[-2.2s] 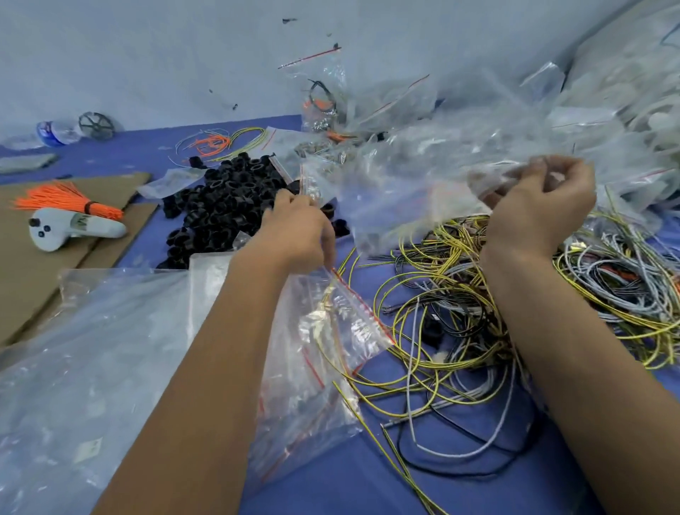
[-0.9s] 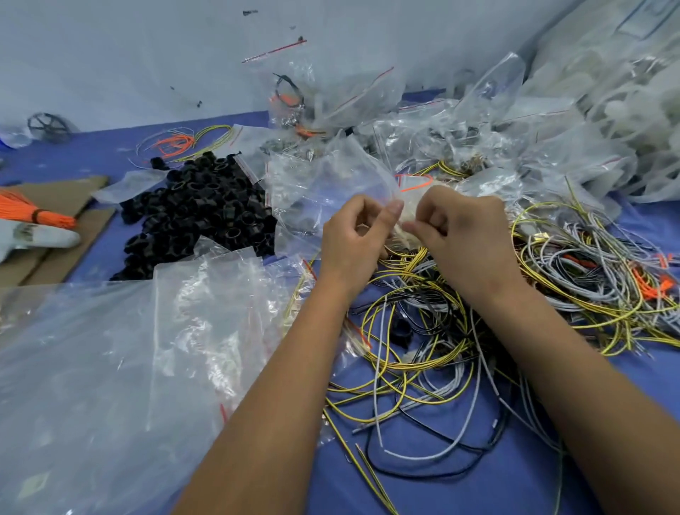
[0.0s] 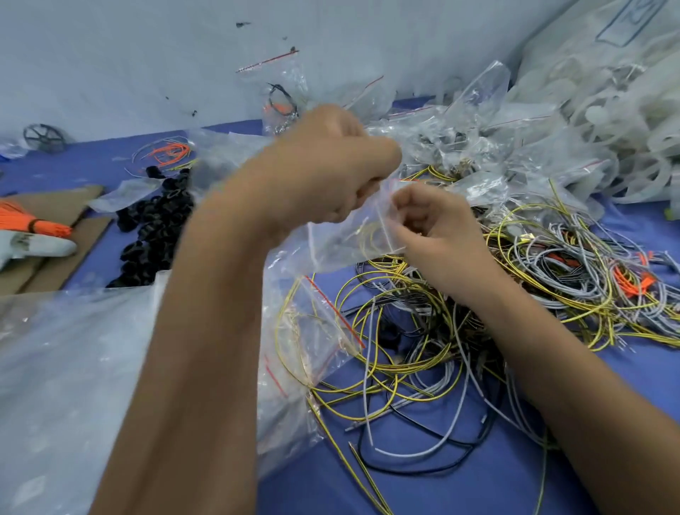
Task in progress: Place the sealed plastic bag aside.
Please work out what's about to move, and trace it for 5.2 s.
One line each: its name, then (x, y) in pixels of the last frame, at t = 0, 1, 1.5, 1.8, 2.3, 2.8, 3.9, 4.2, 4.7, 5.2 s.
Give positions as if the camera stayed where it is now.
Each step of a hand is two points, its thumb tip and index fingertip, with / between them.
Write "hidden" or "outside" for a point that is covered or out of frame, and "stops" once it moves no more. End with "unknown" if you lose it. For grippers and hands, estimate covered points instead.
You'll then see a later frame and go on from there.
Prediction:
clear zip bag: (319, 228) (278, 242) (297, 226) (288, 226) (287, 223) (270, 256) (310, 248) (301, 242) (307, 224) (309, 218)
small black ring: (390, 334) (384, 321) (379, 215) (373, 252) hidden hidden hidden hidden hidden hidden
small packet of metal parts: (278, 186) (278, 186) (278, 186) (278, 186) (278, 186) (278, 186) (440, 171) (389, 237) (411, 215) (322, 252)
left hand: (380, 173)/(358, 194) (345, 241)/(334, 264) (350, 235)/(339, 262) (345, 225)/(333, 256) (357, 229)/(351, 255) (284, 231)/(288, 256) (361, 231)/(350, 258) (345, 214)/(345, 248) (386, 220)/(385, 251) (411, 227)/(412, 252)
right hand: (385, 224)/(386, 223) (380, 337)/(371, 306) (382, 226)/(387, 219) (372, 263)/(377, 246) (385, 255)/(356, 228) (361, 187)/(353, 193) (448, 180)/(458, 154) (390, 229)/(392, 227) (394, 223)/(390, 246) (411, 191)/(346, 223)

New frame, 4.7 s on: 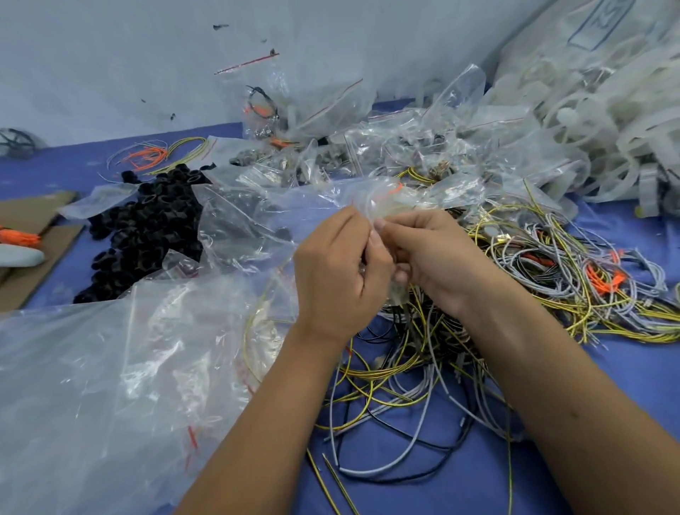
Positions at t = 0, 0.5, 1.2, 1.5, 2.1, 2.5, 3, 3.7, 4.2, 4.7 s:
clear zip bag: (282, 228) (282, 222) (302, 254) (302, 254) (296, 247) (301, 245) (302, 249) stops
small packet of metal parts: (385, 218) (293, 257) hidden hidden hidden hidden hidden hidden hidden hidden
small black wire coil: hidden hidden (434, 241) (430, 238) (403, 245) (405, 267) hidden hidden hidden hidden
left hand: (361, 223)/(361, 255) (385, 230)/(387, 255) (345, 227)/(343, 259) (338, 229)/(335, 258) (332, 218)/(340, 241) (376, 224)/(373, 248) (384, 229)/(381, 249) (373, 227)/(372, 248) (359, 221)/(358, 246) (339, 222)/(346, 248)
right hand: (372, 226)/(368, 249) (386, 194)/(322, 227) (432, 214)/(462, 230) (440, 213)/(453, 224) (402, 217)/(408, 227) (389, 229)/(390, 237) (386, 263)/(374, 258) (369, 262)/(367, 282) (387, 237)/(375, 246) (448, 217)/(446, 212)

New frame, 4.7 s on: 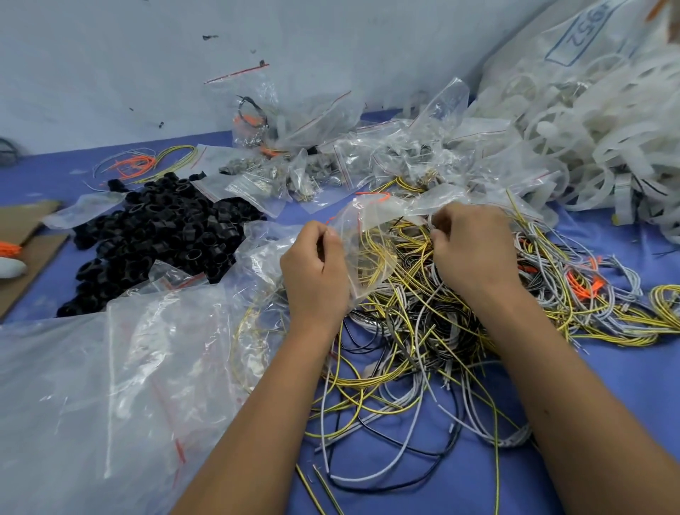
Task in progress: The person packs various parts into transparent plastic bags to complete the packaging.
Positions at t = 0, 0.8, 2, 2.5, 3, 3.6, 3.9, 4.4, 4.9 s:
thin black looped wire: hidden (419, 206) (434, 181) (385, 219) (375, 245) (447, 191) (480, 185) stops
light grey wire coil: hidden hidden (434, 191) (389, 228) (380, 254) (339, 225) (358, 226) (368, 224) (403, 217)
left hand: (328, 231)/(335, 256) (406, 255)/(366, 253) (367, 259)/(362, 273) (361, 223)/(362, 213) (350, 233)/(360, 235) (309, 231)/(320, 232) (324, 229)/(335, 228) (333, 222)/(344, 225) (380, 262)/(362, 270)
right hand: (435, 225)/(433, 220) (421, 202)/(423, 204) (460, 168)/(451, 190) (417, 191)/(405, 202) (387, 233)/(397, 224) (476, 179)/(486, 180) (460, 167)/(468, 160) (385, 228)/(383, 227) (392, 206)/(382, 224)

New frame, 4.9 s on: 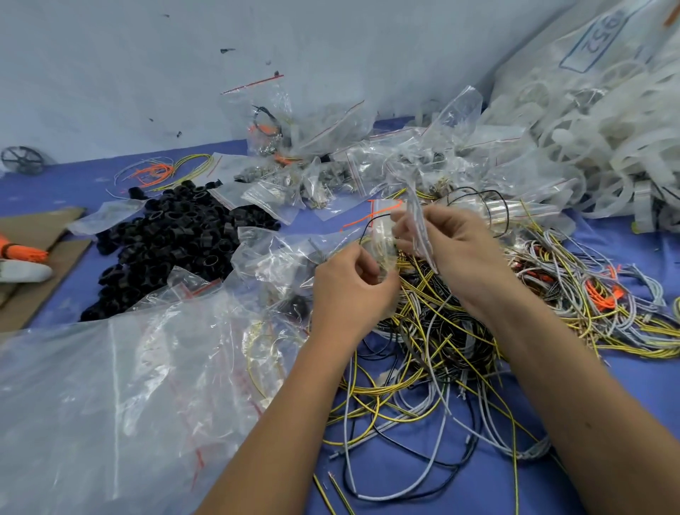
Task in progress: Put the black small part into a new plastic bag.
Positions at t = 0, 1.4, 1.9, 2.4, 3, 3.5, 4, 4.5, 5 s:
clear zip bag: (303, 271) (289, 274) (294, 268) (294, 266) (300, 267) (306, 264) (314, 271) (299, 272) (295, 273)
light grey wire coil: (418, 225) (417, 223) (414, 228) (444, 218) (384, 273) (395, 261) (390, 264) hidden hidden
left hand: (394, 269)/(376, 277) (353, 251)/(359, 271) (358, 255)/(354, 267) (369, 251)/(367, 254) (349, 233)/(355, 248) (364, 244)/(358, 267) (363, 230)/(364, 254) (367, 235)/(366, 254) (368, 238)/(367, 257)
right hand: (407, 214)/(396, 232) (437, 199)/(437, 198) (433, 200)/(430, 200) (443, 190)/(428, 195) (391, 250)/(388, 260) (414, 232)/(415, 237) (394, 225)/(400, 231) (362, 253)/(348, 276) (379, 265)/(375, 267)

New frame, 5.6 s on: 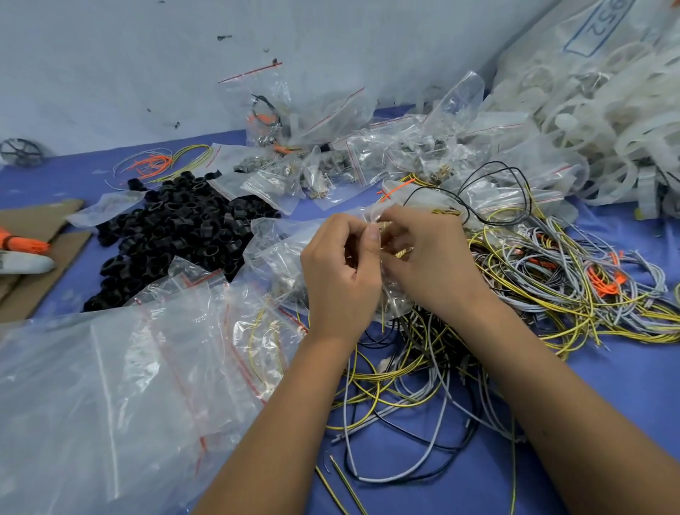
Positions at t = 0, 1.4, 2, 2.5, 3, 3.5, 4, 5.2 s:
clear zip bag: (297, 260) (268, 266) (269, 269) (269, 269) (269, 269) (273, 269) (273, 268) (309, 267)
yellow wire coil: hidden (389, 242) (391, 243) (371, 223) (370, 242) (422, 211) (398, 246) (322, 272)
left hand: (366, 226)/(366, 245) (355, 252)/(355, 264) (387, 263)/(377, 267) (346, 224)/(351, 229) (329, 220)/(342, 234) (363, 250)/(348, 259) (345, 233)/(347, 249) (402, 236)/(397, 247)
right hand: (377, 255)/(369, 231) (411, 244)/(410, 230) (428, 232)/(430, 215) (411, 208)/(414, 189) (405, 213)/(399, 208) (464, 181)/(457, 186) (425, 210)/(420, 213) (397, 253)/(390, 267)

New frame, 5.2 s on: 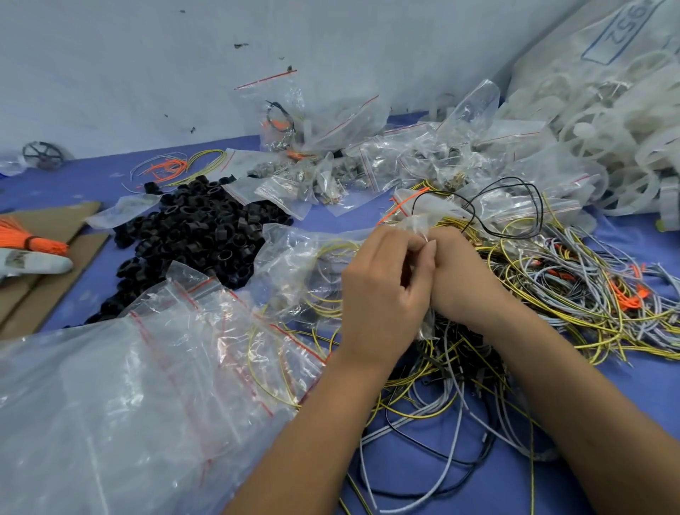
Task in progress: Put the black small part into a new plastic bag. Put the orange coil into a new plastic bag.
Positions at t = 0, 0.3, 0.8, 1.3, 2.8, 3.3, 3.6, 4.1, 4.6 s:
clear zip bag: (324, 274) (324, 271) (339, 269) (348, 268) (383, 270) (342, 272) (330, 274) (346, 268) (360, 267)
yellow wire coil: (336, 278) (337, 273) (345, 272) (348, 268) (372, 267) (332, 272) (334, 271) (337, 268) (350, 267)
translucent white plastic part: hidden hidden hidden hidden hidden (437, 204) (413, 248) (355, 272) (366, 273)
left hand: (418, 244)/(413, 255) (414, 246)/(416, 256) (420, 264)/(407, 243) (429, 259)/(428, 272) (511, 200)/(506, 200) (392, 231)/(399, 253) (381, 205)/(380, 227) (450, 197)/(439, 213) (467, 198)/(455, 203)
right hand: (411, 261)/(404, 275) (436, 219)/(421, 208) (429, 232)/(433, 218) (433, 223)/(436, 212) (640, 171)/(630, 138) (461, 211)/(459, 200) (433, 228)/(424, 219) (418, 283)/(402, 253) (441, 231)/(436, 240)

